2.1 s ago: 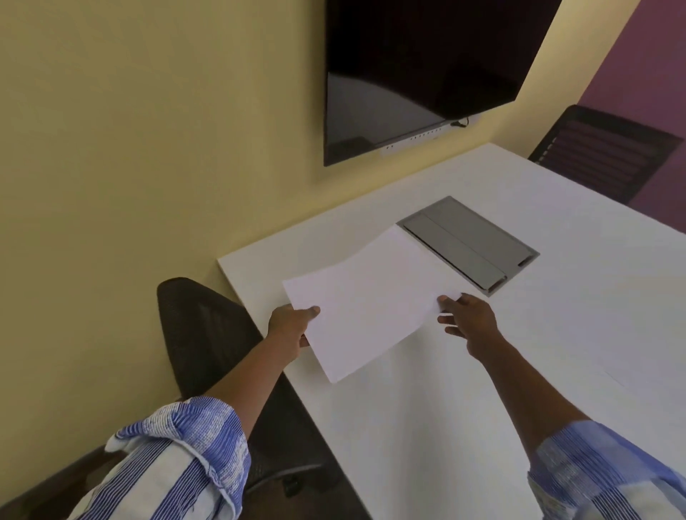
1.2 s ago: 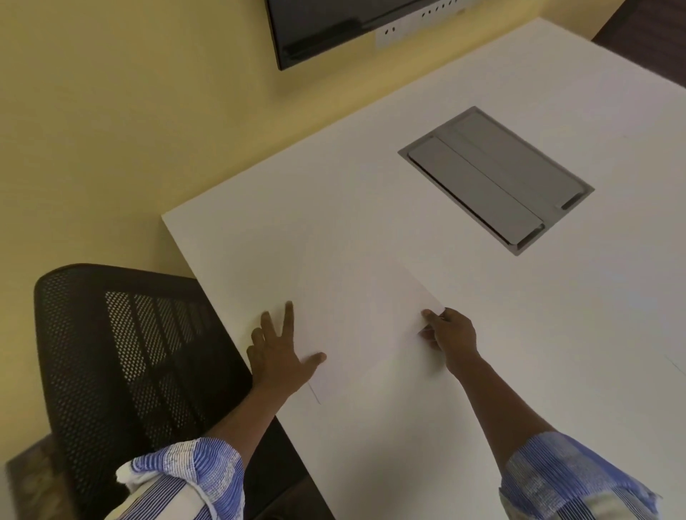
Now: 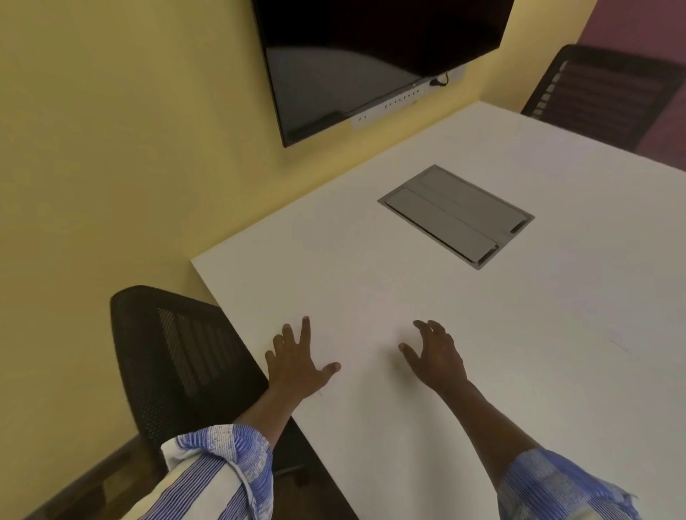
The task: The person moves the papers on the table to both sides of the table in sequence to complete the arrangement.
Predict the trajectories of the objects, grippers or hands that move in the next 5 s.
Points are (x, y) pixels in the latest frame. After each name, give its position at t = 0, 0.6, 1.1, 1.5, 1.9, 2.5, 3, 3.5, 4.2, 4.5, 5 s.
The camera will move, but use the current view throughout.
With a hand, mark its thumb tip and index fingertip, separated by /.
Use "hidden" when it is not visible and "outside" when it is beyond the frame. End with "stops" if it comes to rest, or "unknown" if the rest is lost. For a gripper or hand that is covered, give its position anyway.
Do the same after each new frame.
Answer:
left hand: (338, 361)/(303, 314) (322, 474)/(262, 365) outside unknown
right hand: (401, 346)/(417, 323) (407, 486)/(445, 414) outside unknown

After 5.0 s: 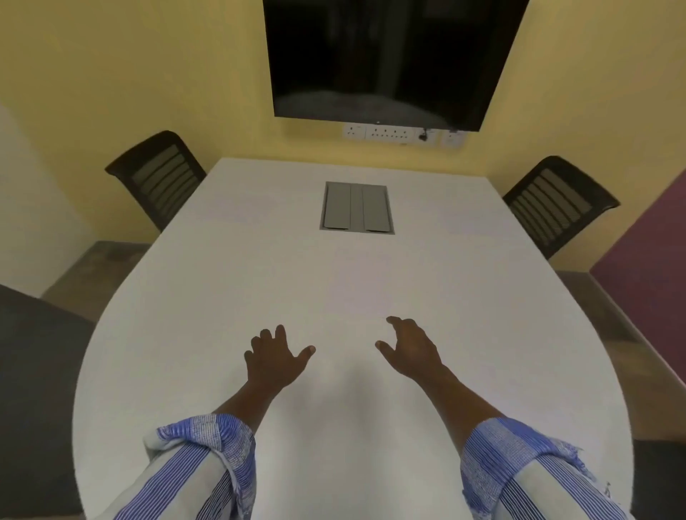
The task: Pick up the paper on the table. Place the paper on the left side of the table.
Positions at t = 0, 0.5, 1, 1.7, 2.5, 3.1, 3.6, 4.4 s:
white paper sheet: (361, 281) (361, 281) (361, 281) (359, 283) (358, 258) (325, 277) (277, 283) (228, 287)
left hand: (312, 345)/(279, 329) (348, 315)/(322, 308) (351, 303)/(329, 303) (342, 295)/(337, 298) (351, 228)/(354, 233) (280, 199)/(275, 202) (179, 218)/(189, 225) (163, 280)/(162, 285)
right hand: (379, 342)/(390, 317) (383, 325)/(392, 311) (370, 326)/(377, 314) (369, 330)/(374, 318) (395, 260)/(413, 258) (401, 249)/(398, 249) (344, 258)/(343, 260) (287, 276)/(288, 278)

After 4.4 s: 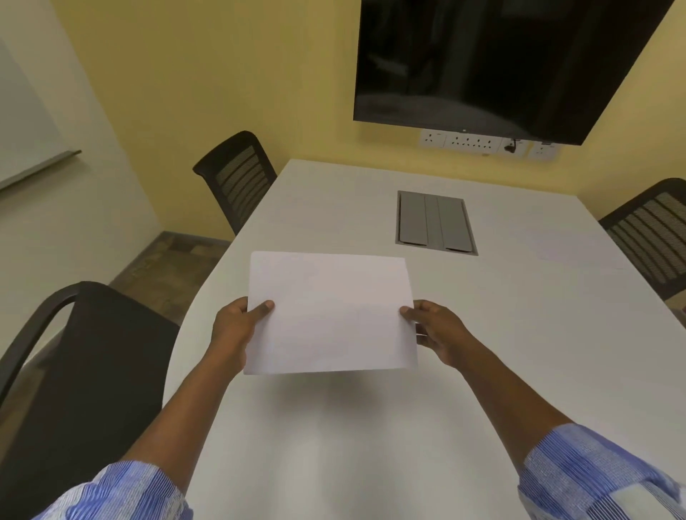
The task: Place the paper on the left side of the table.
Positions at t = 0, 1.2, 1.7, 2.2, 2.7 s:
white paper sheet: (330, 312) (285, 370) (283, 377) (279, 373) (299, 365)
left hand: (270, 301)/(268, 306) (235, 376)/(222, 386) (240, 389)/(221, 373) (238, 387)/(220, 372) (265, 379)/(235, 358)
right hand: (401, 309)/(399, 311) (335, 355)/(341, 355) (327, 370)/(331, 349) (320, 373)/(325, 348) (348, 369)/(356, 338)

